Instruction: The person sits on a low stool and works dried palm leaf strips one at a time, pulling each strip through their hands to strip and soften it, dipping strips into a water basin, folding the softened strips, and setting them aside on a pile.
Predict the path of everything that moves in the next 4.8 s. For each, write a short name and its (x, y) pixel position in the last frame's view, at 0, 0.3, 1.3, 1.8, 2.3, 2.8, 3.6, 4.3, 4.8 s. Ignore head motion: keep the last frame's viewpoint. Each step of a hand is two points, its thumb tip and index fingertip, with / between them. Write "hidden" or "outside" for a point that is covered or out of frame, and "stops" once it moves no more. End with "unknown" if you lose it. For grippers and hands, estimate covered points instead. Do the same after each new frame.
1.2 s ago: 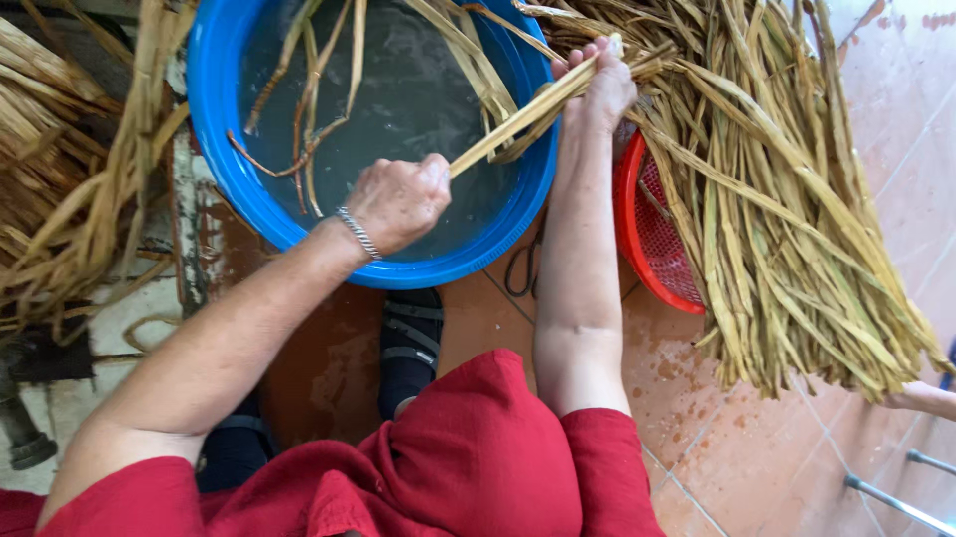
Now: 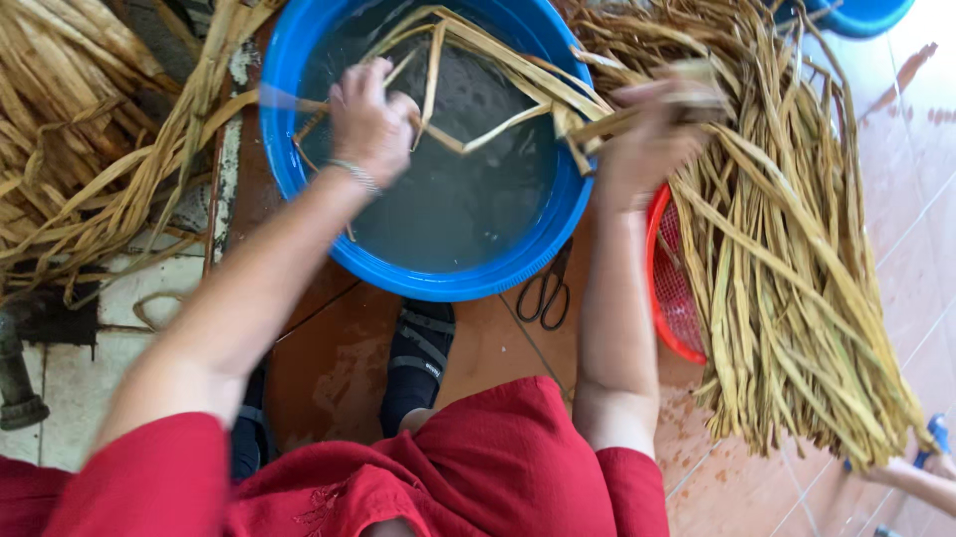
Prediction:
bunch of folded palm leaf strips: (560, 97) (518, 135) (493, 112) (506, 144) (512, 131) (543, 151) (592, 144) (534, 121) (527, 137)
dried palm leaf strip: hidden hidden outside (303, 209) (331, 219) (494, 168) (493, 156) (465, 156) (446, 194)
left hand: (402, 128)/(402, 124) (403, 209)/(419, 185) outside/(245, 4) (462, 150)/(457, 154) (477, 163)/(469, 172) (455, 196)/(443, 200) (282, 194)/(274, 192) (349, 139)/(343, 137) (363, 129)/(347, 131)
right hand: (665, 97)/(657, 83) (461, 187)/(447, 172) (466, 137)/(464, 139) (485, 129)/(482, 131) (490, 128)/(491, 126) (598, 98)/(599, 105) (714, 119)/(706, 121) (582, 108)/(582, 109) (467, 155)/(470, 146)

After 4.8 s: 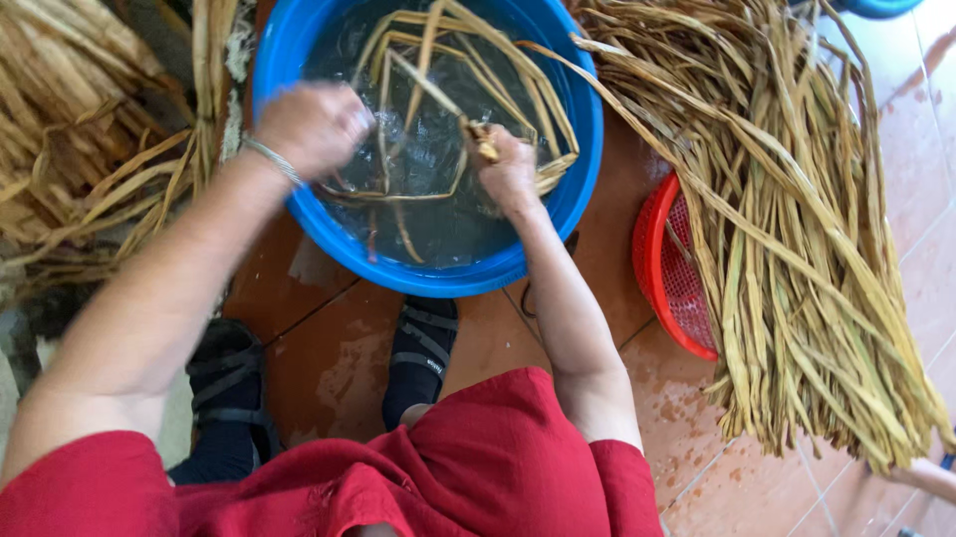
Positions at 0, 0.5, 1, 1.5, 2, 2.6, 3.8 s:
bunch of folded palm leaf strips: (530, 127) (504, 119) (488, 90) (511, 146) (507, 166) (525, 144) (630, 144)
dried palm leaf strip: hidden (209, 45) (213, 4) (454, 151) (481, 151) (490, 163) (454, 138)
left hand: (361, 121)/(346, 124) (198, 30)/(179, 9) (209, 10)/(212, 6) (429, 172)/(425, 152) (482, 150)/(477, 159) (476, 185)/(472, 202) (196, 144)/(199, 156)
right hand: (469, 147)/(472, 138) (466, 177)/(465, 165) (467, 137)/(473, 124) (503, 129)/(506, 116) (500, 137)/(480, 130) (562, 97)/(555, 99) (772, 140)/(760, 134)

